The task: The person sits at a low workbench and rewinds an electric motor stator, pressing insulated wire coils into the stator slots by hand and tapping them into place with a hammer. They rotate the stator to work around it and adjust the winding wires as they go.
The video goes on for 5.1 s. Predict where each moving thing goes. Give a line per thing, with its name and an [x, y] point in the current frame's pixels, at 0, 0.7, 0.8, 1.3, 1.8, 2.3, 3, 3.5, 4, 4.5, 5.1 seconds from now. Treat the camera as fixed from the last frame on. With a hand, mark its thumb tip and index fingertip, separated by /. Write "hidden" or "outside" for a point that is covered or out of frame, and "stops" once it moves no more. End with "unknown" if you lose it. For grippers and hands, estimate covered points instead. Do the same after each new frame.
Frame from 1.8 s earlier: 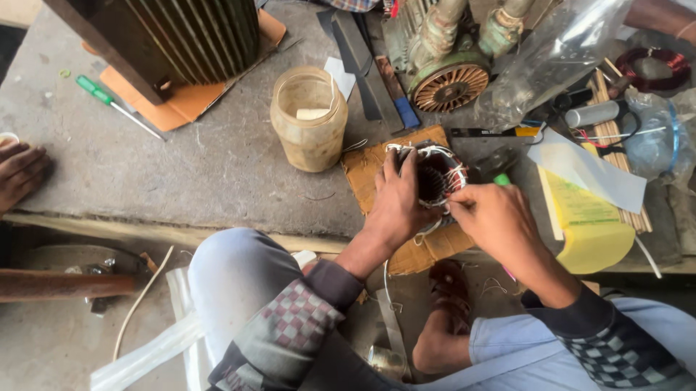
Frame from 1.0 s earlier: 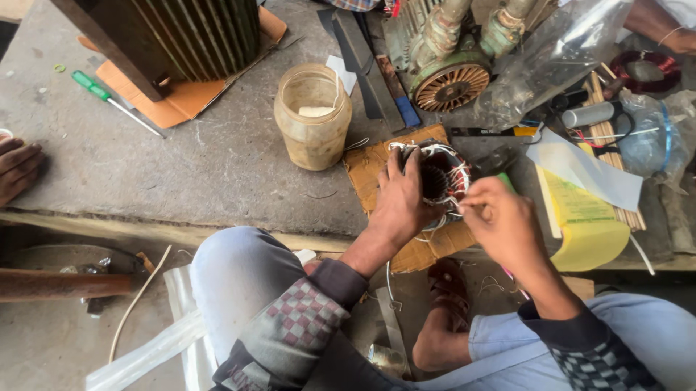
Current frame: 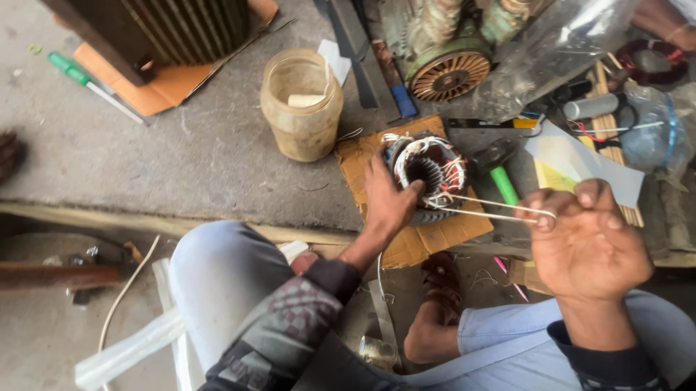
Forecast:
white binding string: [495, 210] [455, 182] [438, 199] [441, 189] [434, 199] [433, 196] [420, 222] [426, 211] [419, 215] stops
left hand: [421, 182]/[381, 143] [410, 165]/[388, 128] [409, 163]/[387, 128] [424, 171]/[402, 126] [423, 193]/[400, 123] [425, 175]/[420, 128] [423, 210]/[403, 134] [429, 212]/[403, 135] stops
right hand: [602, 227]/[580, 222] [481, 138]/[465, 155] [460, 145]/[464, 170] [443, 115]/[451, 140] [426, 131]/[437, 162] [418, 122]/[433, 144] [388, 253]/[396, 252] [442, 236]/[447, 220] [448, 211]/[458, 209] [436, 190]/[438, 193] [447, 209]/[462, 202]

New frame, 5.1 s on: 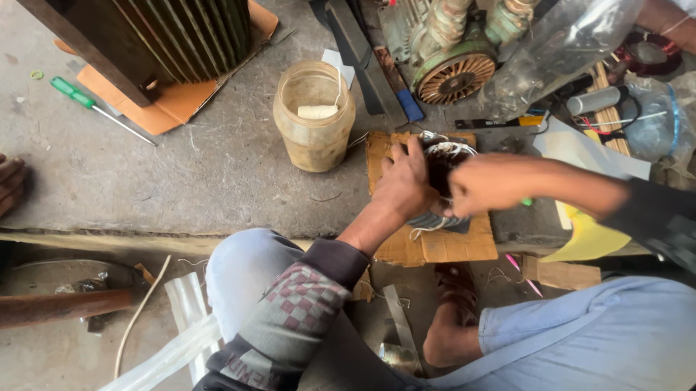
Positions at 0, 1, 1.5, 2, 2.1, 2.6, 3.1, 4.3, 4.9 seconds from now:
white binding string: [433, 224] [436, 225] [448, 218] [455, 211] [453, 213] [441, 228] [448, 222] [458, 212] [456, 212]
right hand: [462, 211]/[475, 202] [454, 214]/[481, 196] [464, 211]/[468, 207] [466, 204]/[469, 201] [462, 207]/[465, 203] [458, 212]/[475, 204] [461, 205]/[462, 202] [480, 192]/[468, 185] [463, 206]/[467, 203]

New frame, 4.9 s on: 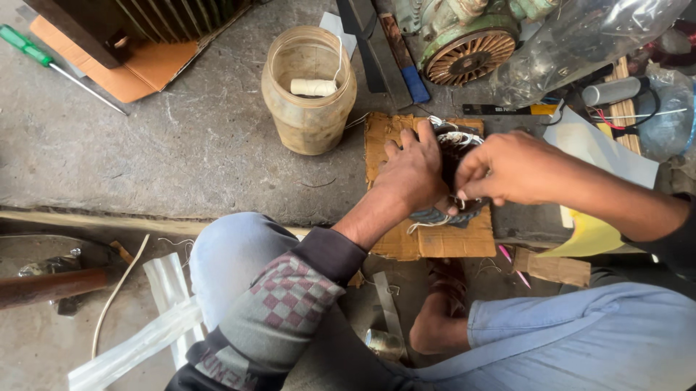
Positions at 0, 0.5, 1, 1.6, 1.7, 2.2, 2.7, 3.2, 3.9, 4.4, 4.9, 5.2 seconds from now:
small motor stator: [451, 177] [451, 176] [457, 177] [451, 176] [451, 174] [448, 174] [436, 174] [419, 174] [422, 171] [423, 169] [432, 170] [448, 171]
white binding string: [457, 204] [444, 216] [458, 208] [453, 202] [453, 200] [456, 204] [447, 202] [452, 206] [432, 202] [461, 212] [516, 215] [484, 239]
left hand: [454, 215]/[424, 134] [451, 215]/[420, 135] [454, 218]/[425, 141] [450, 212]/[420, 135] [451, 212]/[422, 135] [454, 212]/[421, 136] [427, 215]/[401, 135] [414, 216]/[392, 134] [417, 208]/[389, 128] [420, 209]/[393, 131] [435, 206]/[403, 127] [441, 209]/[437, 151]
right hand: [465, 199]/[469, 195] [453, 197]/[477, 193] [464, 173]/[463, 172] [458, 179]/[452, 173] [460, 178]/[455, 155] [469, 190]/[468, 170] [464, 210]/[471, 170] [476, 217]/[459, 190] [441, 201]/[454, 187] [487, 194]/[484, 185] [593, 215]/[542, 186] [523, 275]/[481, 231]

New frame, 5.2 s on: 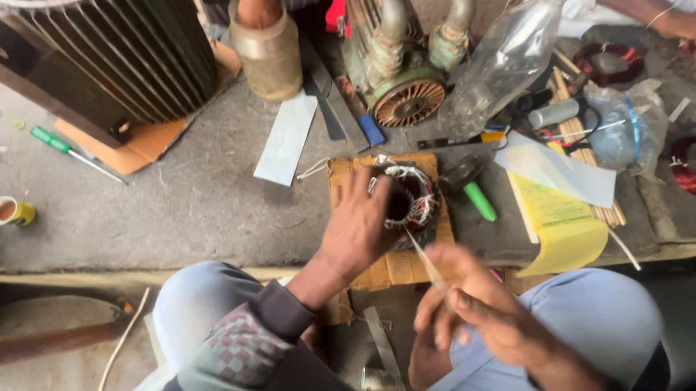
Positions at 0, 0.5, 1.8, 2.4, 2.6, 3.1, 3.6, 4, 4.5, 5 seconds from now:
white binding string: [426, 261] [443, 313] [423, 221] [413, 221] [416, 224] [401, 194] [401, 198] [420, 181] [418, 170] [438, 238]
green-handled hammer: [472, 189] [472, 189] [472, 189] [472, 189] [472, 189] [466, 178] [486, 150] [461, 223] [447, 226] [505, 158]
left hand: [400, 238]/[385, 187] [427, 306]/[435, 267] [412, 215]/[370, 148] [398, 208]/[371, 163] [404, 204]/[384, 155] [405, 184]/[384, 189] [414, 185]/[390, 181] [423, 162]/[400, 163] [408, 151]/[400, 152] [459, 225]/[430, 236]
right hand: [459, 289]/[427, 254] [437, 227]/[422, 234] [411, 151]/[429, 178] [398, 159]/[406, 187] [396, 161]/[406, 190] [441, 170]/[469, 152] [477, 162]/[493, 146] [450, 261]/[451, 257] [442, 244]/[446, 241] [499, 168]/[488, 182]

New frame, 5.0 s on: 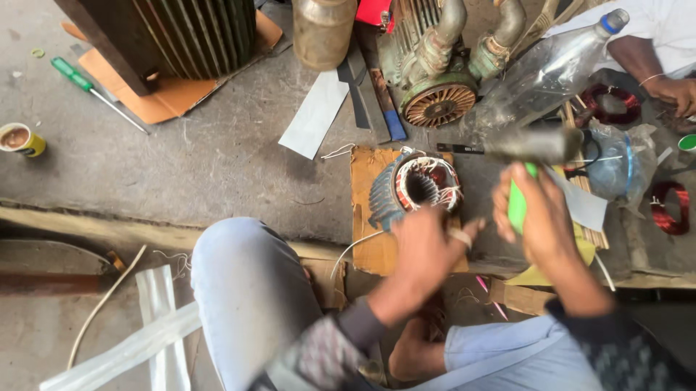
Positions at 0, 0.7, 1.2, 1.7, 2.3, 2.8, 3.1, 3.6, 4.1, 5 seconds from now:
small motor stator: [415, 192] [410, 195] [412, 194] [416, 194] [410, 193] [413, 201] [410, 201] [414, 203] [404, 207] [401, 214]
white binding string: [455, 232] [453, 265] [449, 265] [439, 267] [413, 264] [410, 246] [406, 297] [413, 230] [414, 231] [416, 240]
green-handled hammer: [525, 168] [471, 190] [501, 164] [491, 197] [502, 206] stops
left hand: [478, 222]/[446, 230] [489, 266]/[440, 260] [493, 280]/[440, 261] [482, 283]/[429, 258] [458, 271]/[419, 248] [445, 307]/[412, 258] [383, 293]/[366, 269] [409, 176]/[397, 153] [398, 211]/[394, 161] [392, 212]/[395, 165]
right hand: [519, 176]/[505, 188] [497, 169]/[478, 198] [492, 168]/[473, 195] [485, 205]/[503, 201] [414, 236]/[426, 204] [400, 227]/[396, 245] [426, 235]/[416, 242] [438, 185]/[436, 214] [406, 182]/[425, 205] [394, 188]/[421, 207]

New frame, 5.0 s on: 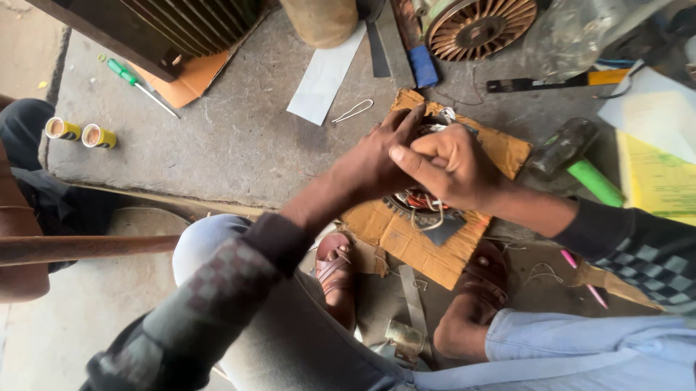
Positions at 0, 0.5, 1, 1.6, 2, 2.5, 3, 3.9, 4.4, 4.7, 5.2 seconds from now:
small motor stator: [430, 179] [426, 177] [433, 169] [434, 169] [432, 170] [430, 172] [432, 170] [420, 174] [381, 167] [381, 167] [434, 149]
white binding string: [431, 217] [433, 211] [419, 219] [411, 206] [423, 204] [415, 217] [473, 152] [481, 221] hidden hidden hidden
left hand: [422, 176]/[425, 115] [426, 171]/[424, 123] [428, 189]/[415, 112] [442, 190]/[422, 112] [441, 191]/[426, 116] [441, 192]/[419, 108] [444, 188]/[427, 103] [442, 192]/[453, 182] [478, 157]/[477, 138] [501, 161]/[497, 133] [459, 141]/[440, 88]
right hand: [399, 153]/[443, 174] [408, 129]/[443, 155] [391, 254]/[401, 248] [447, 177]/[451, 167] [463, 175]/[474, 169] [466, 205]/[484, 176] [483, 139]/[487, 100] [517, 256]/[487, 262] unknown

